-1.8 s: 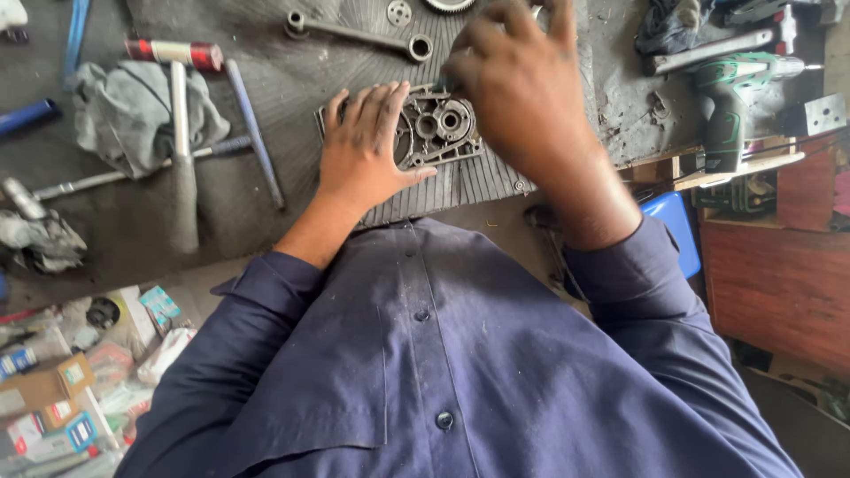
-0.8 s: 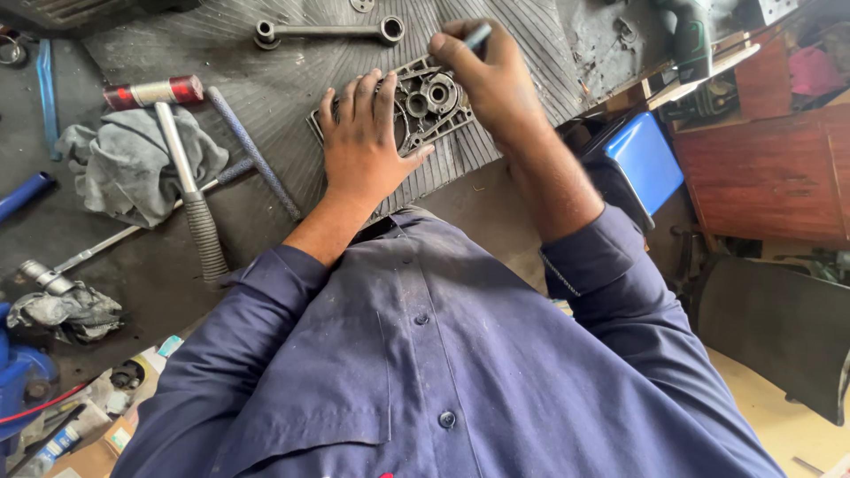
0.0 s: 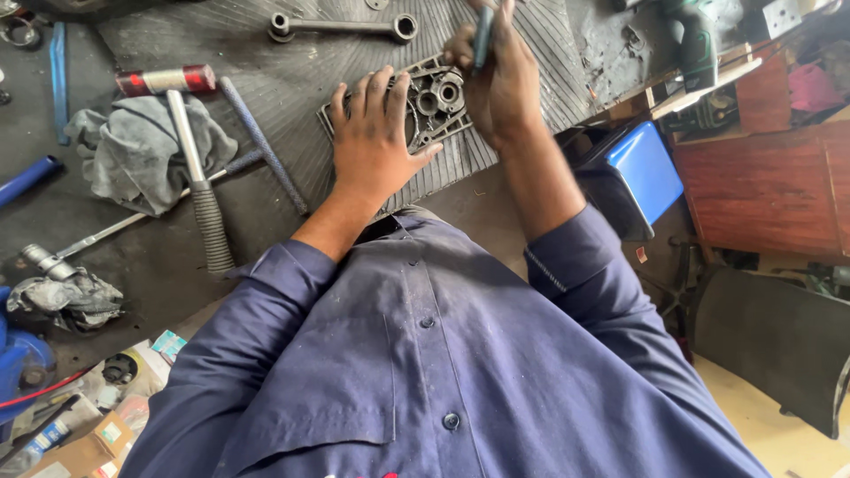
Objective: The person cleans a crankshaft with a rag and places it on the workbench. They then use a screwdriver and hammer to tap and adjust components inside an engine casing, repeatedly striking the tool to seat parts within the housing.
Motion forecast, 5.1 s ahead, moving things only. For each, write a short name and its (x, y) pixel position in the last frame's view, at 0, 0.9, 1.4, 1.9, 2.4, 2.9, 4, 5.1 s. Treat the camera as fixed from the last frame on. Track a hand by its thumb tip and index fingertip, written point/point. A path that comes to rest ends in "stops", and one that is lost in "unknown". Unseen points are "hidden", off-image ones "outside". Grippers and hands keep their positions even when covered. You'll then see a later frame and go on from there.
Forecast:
blue T-handle driver: (482, 37) (479, 55) (481, 46) (473, 52) (471, 44) (459, 45) (457, 44) hidden
right hand: (470, 31)/(467, 4) (508, 18)/(484, 11) (441, 73)/(508, 25) (448, 82)/(456, 44) (470, 28)/outside (442, 77)/(429, 69) (428, 69)/(421, 72) (455, 45)/(446, 49)

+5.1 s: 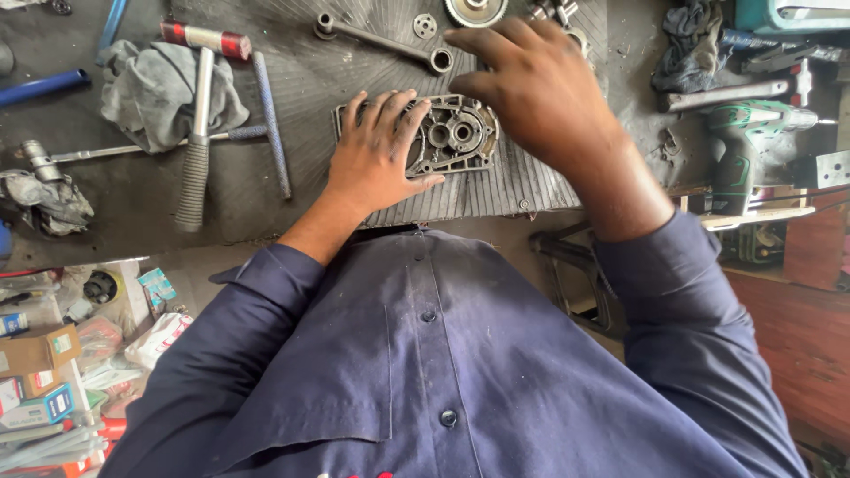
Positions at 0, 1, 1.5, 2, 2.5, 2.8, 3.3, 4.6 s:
blue T-handle driver: hidden (608, 127) (633, 228) (594, 216) (587, 216) (590, 212) stops
red-headed mallet with metal handle: (202, 112) (196, 110) (326, 111) (606, 182) (598, 195) (604, 181) (592, 174) (624, 197)
left hand: (437, 179)/(423, 101) (209, 164)/(173, 129) (329, 180)/(330, 169) (542, 212)/(527, 204) (538, 221)/(514, 218) (543, 205)/(517, 207) (536, 193)/(510, 196) (551, 212)/(527, 206)
right hand: (481, 90)/(472, 91) (580, 120)/(597, 127) (639, 220)/(639, 213) (596, 213)/(585, 221) (589, 214)/(577, 220) (592, 212)/(581, 220) (594, 208)/(585, 209) (594, 213)/(581, 217)

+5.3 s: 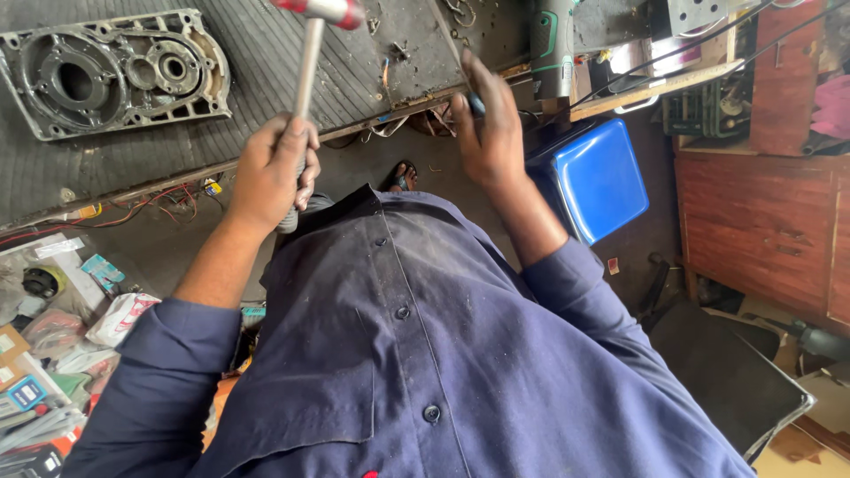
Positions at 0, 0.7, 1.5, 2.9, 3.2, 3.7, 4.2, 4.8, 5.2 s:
blue T-handle driver: (461, 66) outside hidden (291, 7) (254, 15) (222, 65) (196, 66) (204, 67) (224, 34)
red-headed mallet with metal handle: (305, 86) (11, 186) (78, 140) (42, 77) (45, 76) outside outside (31, 122) (138, 139)
left hand: (300, 122)/(311, 150) (56, 213)/(109, 216) (85, 185)/(104, 193) (85, 145)/(22, 102) (86, 149)/(29, 104) (22, 146)/outside (27, 185)/outside (83, 225)/outside (133, 235)/(92, 174)
right hand: (458, 102)/(473, 66) (413, 29)/(419, 16) outside (288, 18)/outside (248, 16)/outside (218, 72)/(205, 41) (207, 71)/(176, 68) (219, 79)/(185, 68) (236, 69)/(208, 55)

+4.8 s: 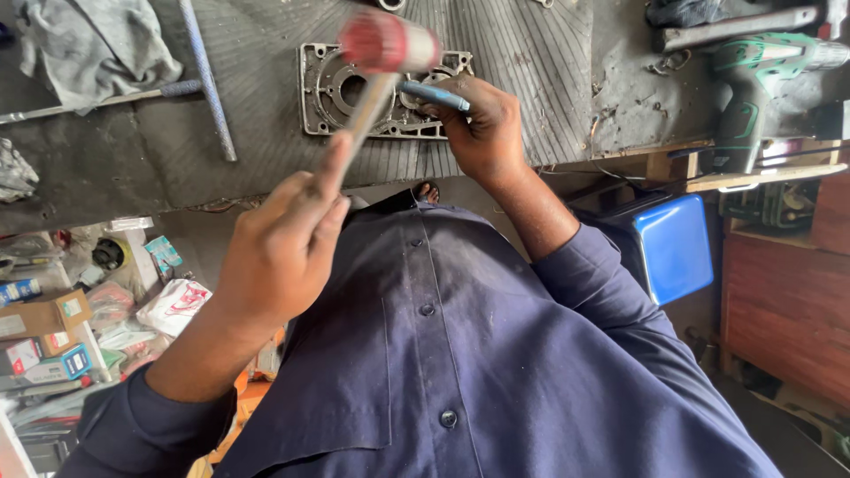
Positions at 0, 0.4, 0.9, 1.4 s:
blue T-handle driver: (436, 96) (457, 72) (462, 109) (451, 95)
red-headed mallet with metal handle: (361, 122) (413, 149) (369, 161) (226, 69)
left hand: (346, 213)/(344, 150) (366, 229)/(380, 172) (352, 222)/(364, 157) (235, 135)/(204, 73)
right hand: (440, 107)/(424, 94) (451, 101)/(440, 87) (448, 109)/(436, 91) (439, 106)/(465, 54)

